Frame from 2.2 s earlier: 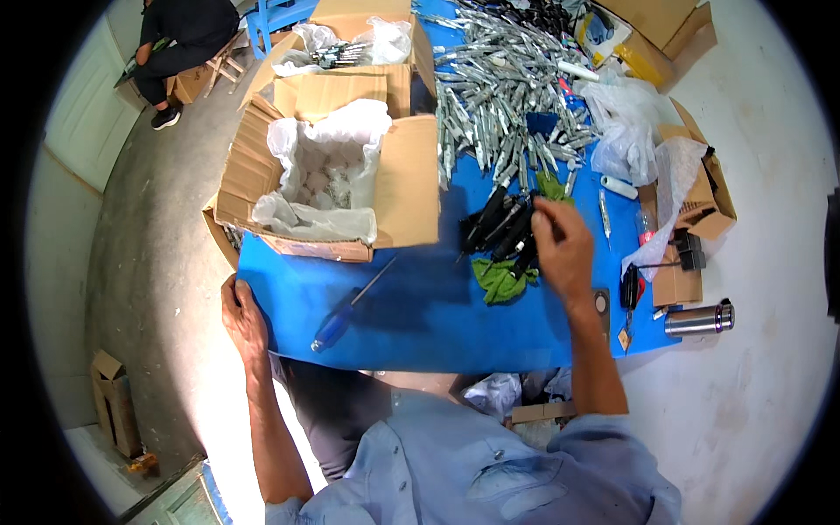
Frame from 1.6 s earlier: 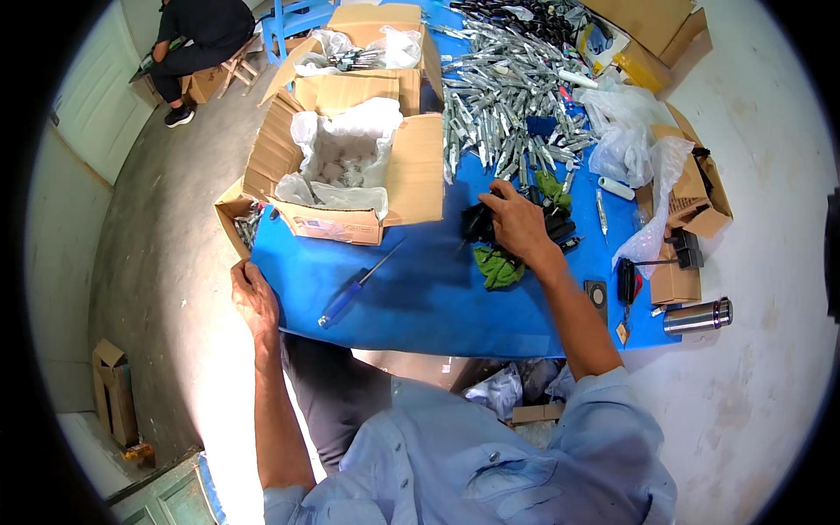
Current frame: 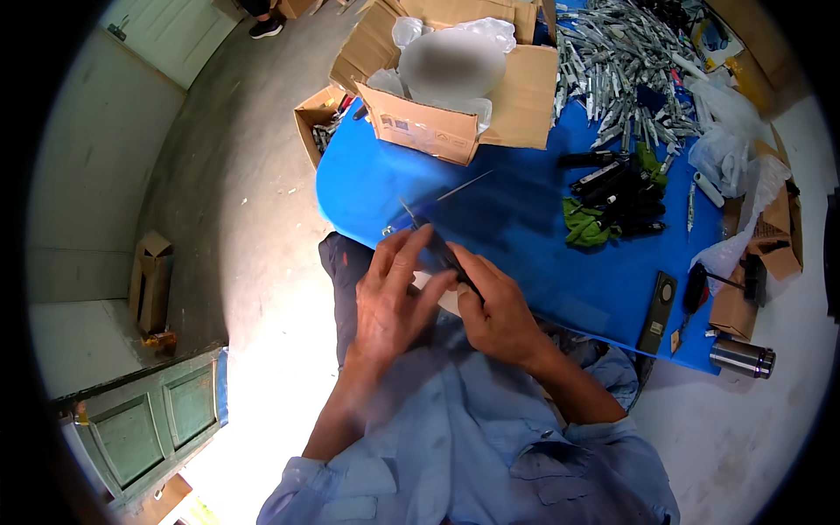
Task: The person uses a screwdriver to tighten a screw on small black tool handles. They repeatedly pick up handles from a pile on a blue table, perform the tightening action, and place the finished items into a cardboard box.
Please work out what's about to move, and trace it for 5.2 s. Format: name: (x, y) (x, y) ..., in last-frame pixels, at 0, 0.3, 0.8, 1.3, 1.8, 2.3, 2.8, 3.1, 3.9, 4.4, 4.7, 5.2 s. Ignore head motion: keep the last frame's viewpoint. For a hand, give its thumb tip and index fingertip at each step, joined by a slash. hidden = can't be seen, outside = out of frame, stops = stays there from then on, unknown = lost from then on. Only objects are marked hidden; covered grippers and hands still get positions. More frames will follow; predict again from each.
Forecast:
blue-handled screwdriver: (433, 205) (433, 205) (433, 205) (433, 205) (433, 205) (433, 205) (433, 205) (433, 205) (422, 209) (414, 308) (431, 308) (435, 311)
black tool handle with metal shaft: (449, 259) (444, 265) (431, 306) (481, 254) (545, 247) (794, 288) (777, 256) (760, 254) (494, 232) (471, 221) (466, 226) (464, 228)
black plastic handle cover: hidden hidden (327, 220) (445, 274) (503, 264) (778, 256) hidden hidden hidden hidden hidden hidden
left hand: (447, 277)/(428, 228) (427, 268)/(415, 243) (337, 218)/(331, 218) (419, 267)/(425, 268) (433, 264)/(445, 263) (394, 269)/(397, 268) (401, 281)/(402, 285) (395, 269)/(396, 270) (406, 228)/(398, 210) (401, 337)/(394, 314) (420, 339)/(418, 313) (425, 340)/(426, 314)
right hand: (465, 286)/(451, 245) (466, 296)/(440, 263) (455, 328)/(429, 295) (455, 292)/(458, 262) (522, 275)/(524, 257) (777, 264)/(774, 267) (770, 245)/(763, 248) (748, 257)/(741, 253) (489, 238)/(473, 213) (472, 235)/(447, 199) (470, 242)/(442, 205) (469, 245)/(443, 210)

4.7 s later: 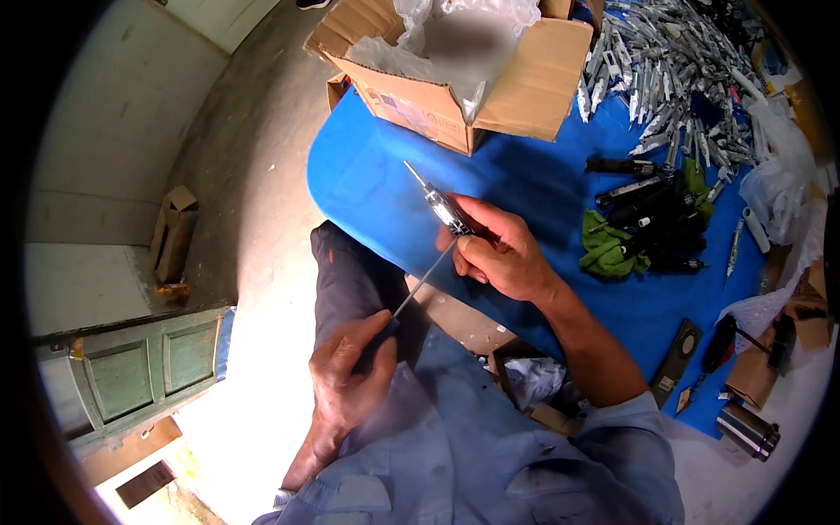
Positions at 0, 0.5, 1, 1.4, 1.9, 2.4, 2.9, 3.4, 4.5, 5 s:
blue-handled screwdriver: (396, 315) (398, 320) (401, 319) (402, 320) (404, 319) (403, 319) (400, 316) (397, 306) (381, 303) (387, 299)
left hand: (385, 345)/(383, 317) (390, 347)/(390, 320) (389, 346)/(395, 321) (390, 347)/(398, 324) (393, 345)/(401, 323) (391, 343)/(401, 322) (386, 343)/(398, 321) (362, 341)/(389, 309) (378, 313)/(372, 292) (383, 315)/(381, 297)

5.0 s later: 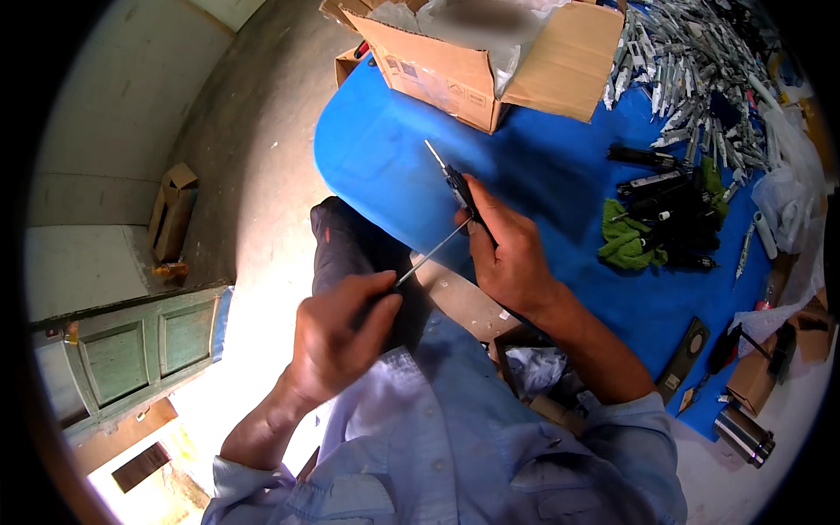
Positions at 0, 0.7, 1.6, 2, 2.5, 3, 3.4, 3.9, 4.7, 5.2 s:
left hand: (391, 299)/(390, 280) (388, 310)/(381, 284) (381, 307)/(373, 285) (374, 286)/(378, 284) (377, 309)/(375, 278) (372, 281)/(381, 275) (379, 306)/(376, 278) (371, 280)/(379, 281) (369, 282)/(379, 282) (373, 309)/(374, 280)

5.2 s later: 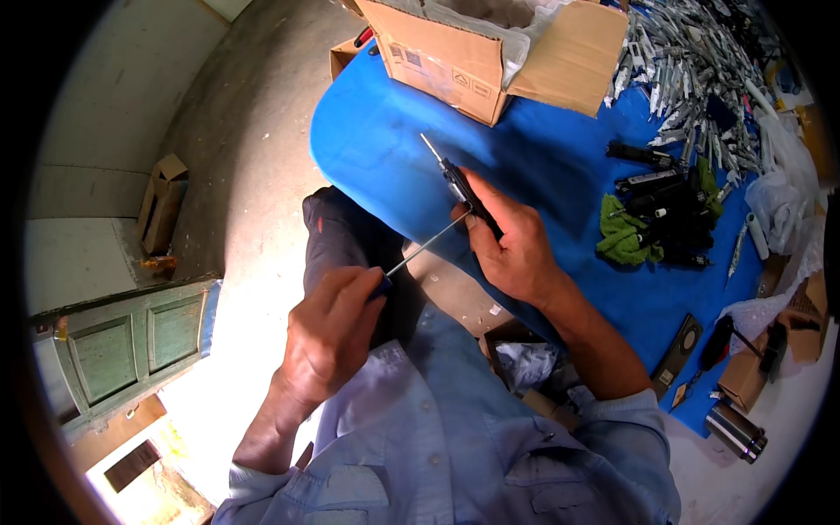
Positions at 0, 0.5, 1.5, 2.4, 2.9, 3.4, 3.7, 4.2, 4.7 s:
left hand: (371, 302)/(373, 271) (373, 293)/(368, 269) (373, 302)/(367, 273) (362, 290)/(368, 273) (370, 304)/(366, 275) (362, 281)/(367, 262) (363, 288)/(365, 264) (362, 294)/(363, 267) (357, 286)/(362, 266)

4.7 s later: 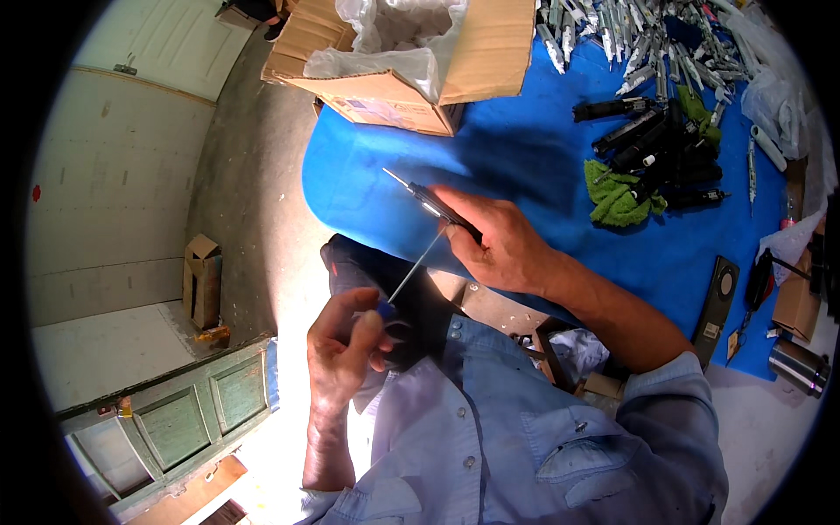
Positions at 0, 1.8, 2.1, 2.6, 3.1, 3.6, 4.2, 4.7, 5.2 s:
blue-handled screwdriver: (390, 302) (397, 296) (395, 297) (397, 299) (396, 298) (387, 271) (412, 238) (408, 253) (340, 262)
black tool handle with metal shaft: (445, 213) (455, 206) (451, 207) (452, 208) (451, 207) (458, 204) (460, 207) (433, 231) (483, 227)
left hand: (370, 315)/(374, 296) (380, 321)/(381, 302) (381, 319)/(375, 298) (374, 316)/(378, 300) (363, 307)/(387, 304) (403, 287)/(395, 284) (434, 249)/(426, 224) (422, 257)/(414, 243) (358, 261)/(365, 265)
right hand: (453, 226)/(432, 187) (461, 221)/(438, 181) (460, 222)/(437, 182) (461, 223)/(438, 181) (458, 223)/(437, 182) (462, 221)/(439, 178) (467, 237)/(433, 180) (438, 262)/(411, 205) (485, 250)/(461, 200)

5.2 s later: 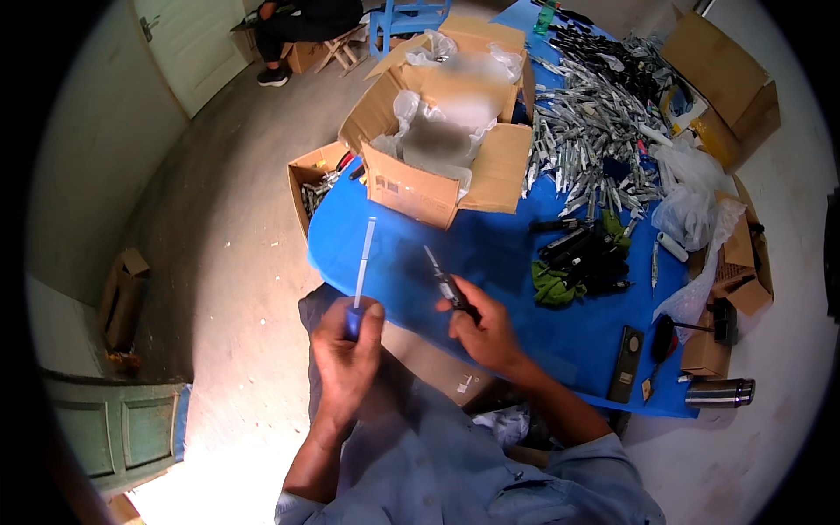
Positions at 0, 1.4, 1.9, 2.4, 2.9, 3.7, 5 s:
blue-handled screwdriver: (356, 304) (316, 133) (363, 345) (380, 346) (377, 345) (368, 338) (356, 337)
black tool handle with metal shaft: (458, 299) (435, 258) (435, 269) (425, 281) (422, 282) (419, 286) (416, 290)
left hand: (375, 306)/(376, 311) (335, 131)/(335, 143) (365, 366)/(353, 339) (377, 377)/(374, 349) (372, 375)/(372, 347) (357, 373)/(365, 339) (357, 354)/(350, 333)
right hand: (458, 316)/(445, 278) (427, 267)/(413, 251) (428, 272)/(417, 267) (417, 291)/(397, 272) (412, 292)/(396, 272) stops

